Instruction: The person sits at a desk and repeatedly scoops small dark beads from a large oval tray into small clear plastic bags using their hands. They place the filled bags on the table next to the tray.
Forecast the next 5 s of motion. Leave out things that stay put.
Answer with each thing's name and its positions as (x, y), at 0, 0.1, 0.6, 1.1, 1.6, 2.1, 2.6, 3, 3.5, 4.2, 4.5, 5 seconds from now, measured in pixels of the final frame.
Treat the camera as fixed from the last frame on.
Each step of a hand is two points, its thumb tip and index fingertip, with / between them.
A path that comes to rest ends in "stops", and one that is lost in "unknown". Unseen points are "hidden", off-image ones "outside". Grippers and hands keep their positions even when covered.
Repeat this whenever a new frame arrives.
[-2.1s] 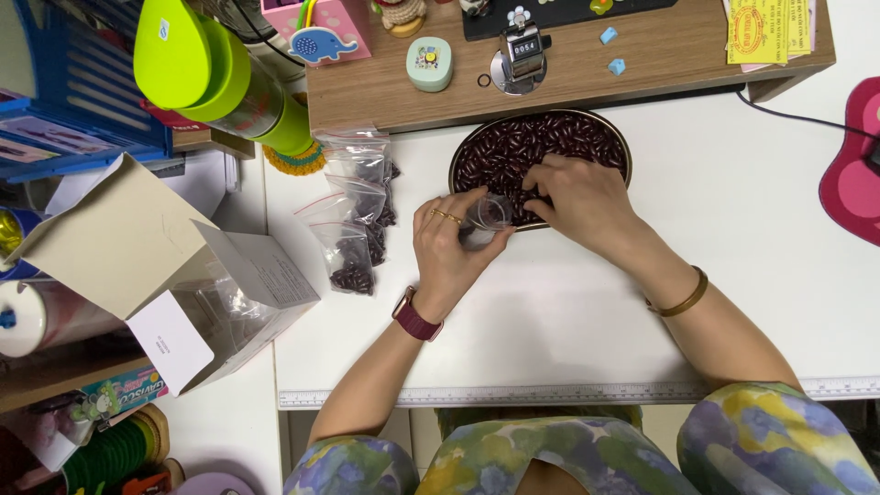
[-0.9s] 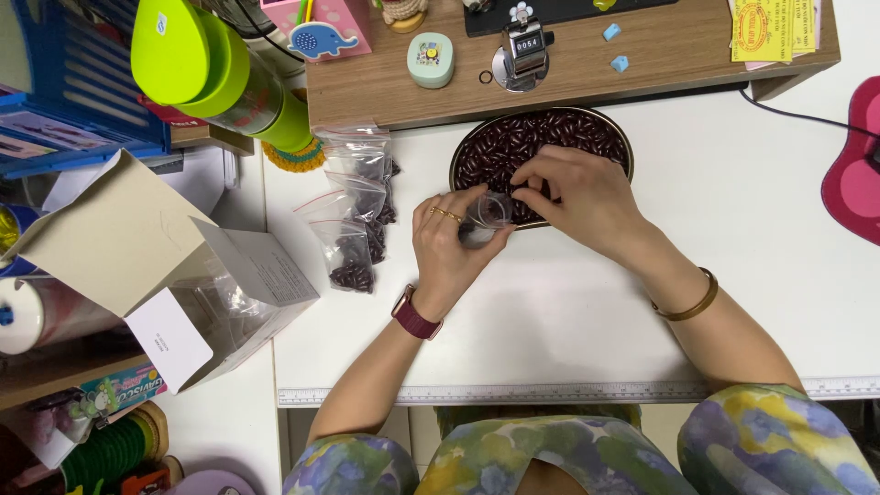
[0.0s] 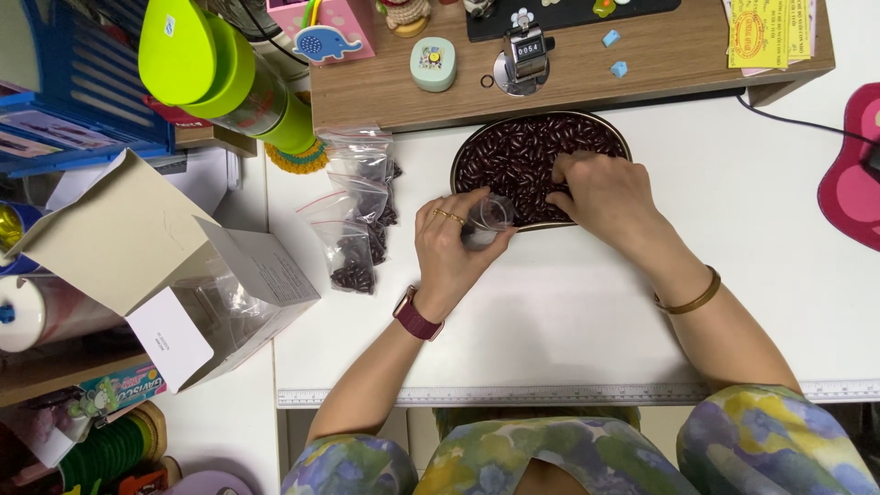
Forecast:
left hand: (511, 231)/(488, 192) (511, 231)/(488, 192) (511, 230)/(488, 191) (510, 228)/(484, 184) (505, 223)/(479, 184) stops
right hand: (562, 199)/(564, 180) (561, 194)/(561, 186) (538, 160)/(535, 141) (525, 157)/(527, 153) (531, 171)/(527, 146) (530, 173)/(529, 166) (509, 205)/(506, 204) (540, 183)/(536, 156) (542, 182)/(542, 168) (548, 179)/(548, 159) (548, 182)/(551, 166) (520, 197)/(514, 190)

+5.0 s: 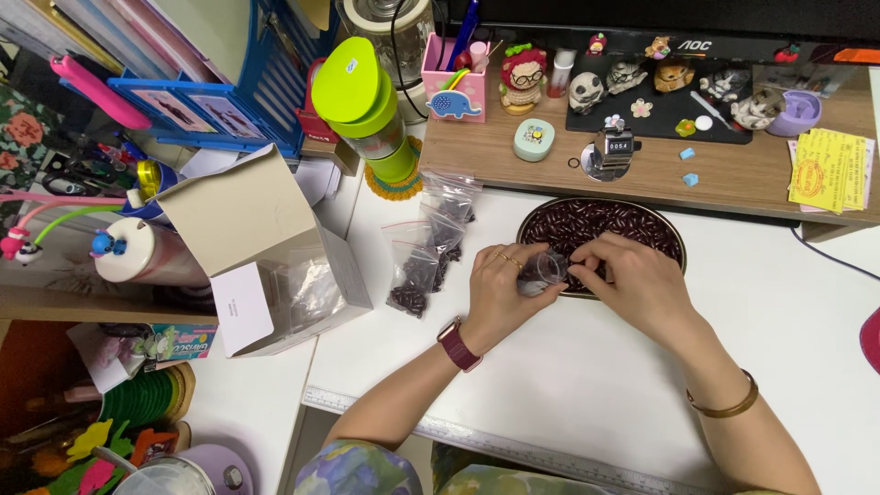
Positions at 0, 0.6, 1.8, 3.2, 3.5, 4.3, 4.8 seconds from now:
small clear zip bag of beads: (542, 272) (542, 272) (537, 284) (491, 205) stops
small clear zip bag of beads: hidden hidden hidden hidden hidden (278, 269) (570, 279)
left hand: (560, 287)/(546, 246) (559, 288)/(547, 247) (562, 298)/(551, 257) (330, 209)/(311, 207) (297, 270)/(267, 264) (262, 259)/(255, 255) (555, 264)/(569, 251)
right hand: (585, 270)/(579, 263) (610, 261)/(610, 251) (579, 270)/(577, 261) (601, 265)/(613, 249) (593, 268)/(604, 256) (592, 272)/(601, 254) (584, 279)/(573, 282)

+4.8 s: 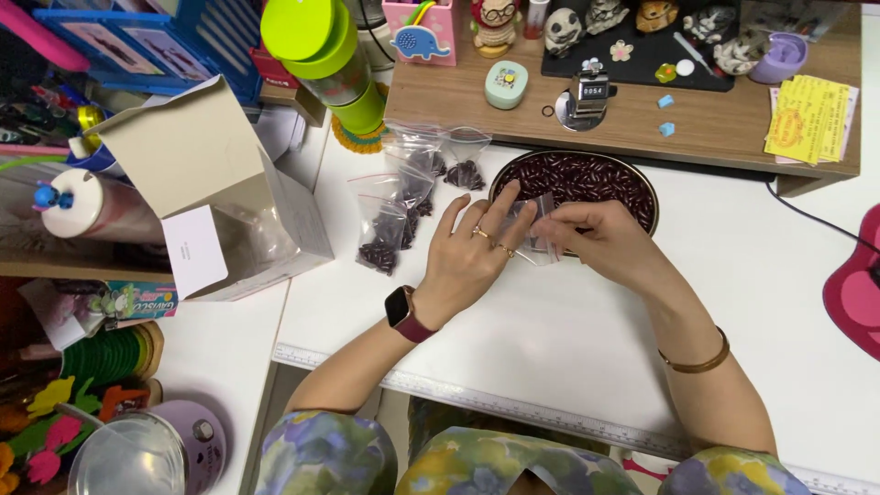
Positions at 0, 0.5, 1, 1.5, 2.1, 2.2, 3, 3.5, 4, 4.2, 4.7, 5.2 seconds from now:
small clear zip bag of beads: (533, 231) (541, 225) (540, 221) (530, 230) (528, 215) (531, 214) (528, 232) (452, 178) (438, 179) (446, 177) (457, 176) (468, 182)
empty clear zip bag: (533, 231) (542, 225) (541, 221) (533, 226) (547, 196) (549, 189) (549, 189) (537, 195) (556, 184) (554, 186) (577, 176) (723, 224)
left hand: (517, 215)/(530, 201) (574, 248)/(548, 173) (575, 240)/(554, 177) (569, 252)/(550, 185) (554, 235)/(554, 211) (538, 220)/(536, 218) (554, 244)/(550, 197) (482, 178)/(445, 136) (466, 171)/(428, 137) (478, 175)/(441, 140) (490, 180)/(456, 145) (503, 185)/(472, 149)
right hand: (548, 231)/(538, 235) (556, 230)/(555, 227) (561, 206)/(562, 221) (541, 242)/(547, 249) (556, 217)/(564, 230) (561, 217)/(567, 232) (551, 236)/(539, 230) (556, 226)/(565, 220) (568, 205)/(571, 206) (548, 223)/(560, 195) (585, 197)/(590, 199) (536, 190)/(535, 176)

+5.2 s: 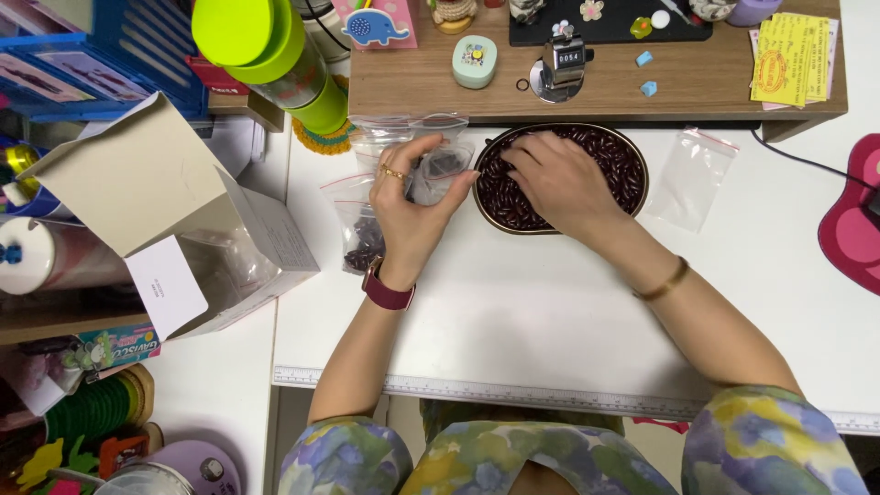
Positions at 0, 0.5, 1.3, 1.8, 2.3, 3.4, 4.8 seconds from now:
small clear zip bag of beads: (440, 173) (443, 177) (454, 186) (516, 216) stops
left hand: (477, 172)/(440, 137) (481, 178)/(449, 144) (491, 191)/(464, 155) (546, 233)/(523, 189) stops
right hand: (512, 171)/(511, 157) (472, 161)/(479, 160) (478, 168)/(489, 169) (557, 183)/(550, 182) (577, 198)/(576, 191) (543, 214)/(540, 209) (579, 209)/(579, 202)

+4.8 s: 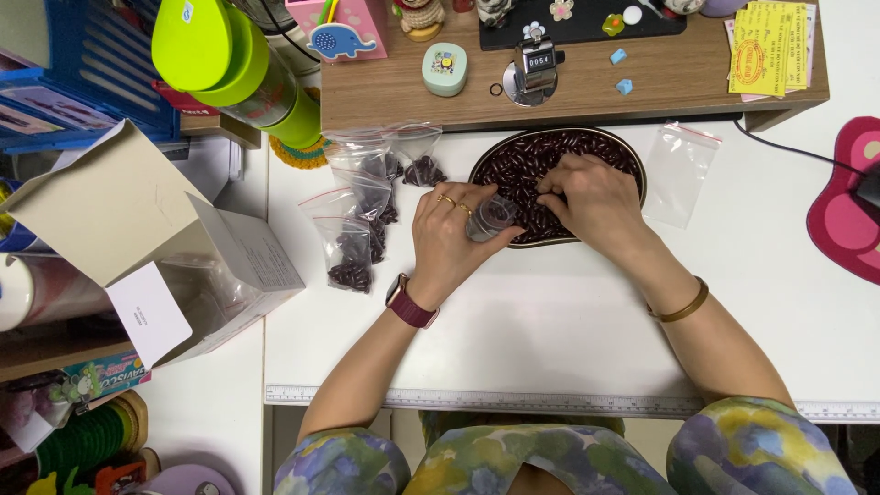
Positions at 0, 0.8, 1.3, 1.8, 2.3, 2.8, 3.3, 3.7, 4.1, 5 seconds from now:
right hand: (551, 200)/(551, 193) (539, 208)/(542, 203) (537, 206)/(537, 196) (514, 219)/(505, 206) (539, 205)/(539, 200) (538, 201)/(538, 200) (519, 192)/(504, 176) (524, 190)/(523, 187) (524, 208)/(522, 196) (526, 201)/(529, 197)

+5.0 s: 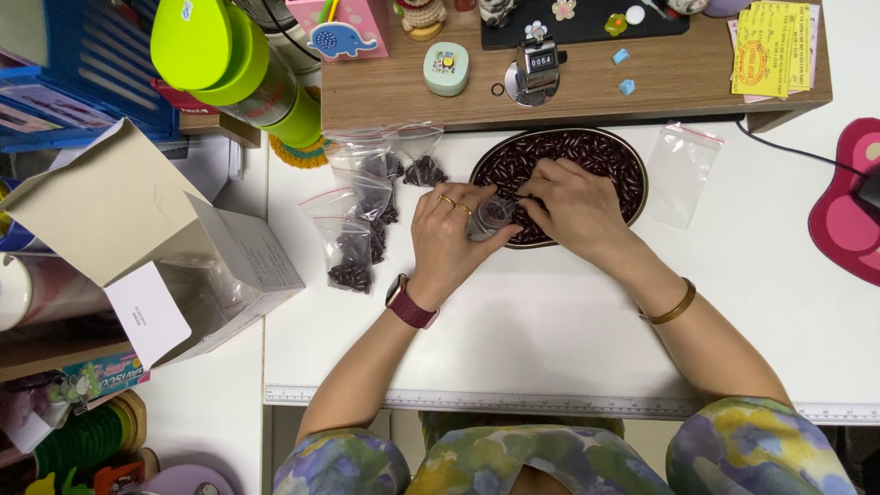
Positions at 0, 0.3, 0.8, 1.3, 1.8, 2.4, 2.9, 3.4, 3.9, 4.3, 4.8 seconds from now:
right hand: (527, 200)/(529, 197) (526, 197)/(523, 191) (537, 196)/(540, 195) (532, 198)/(534, 192) (561, 227)/(579, 202) (530, 195)/(522, 190) (551, 196)/(551, 189) (555, 212)/(554, 193) (532, 196)/(525, 192) (550, 206)/(551, 203) (556, 196)/(555, 190)

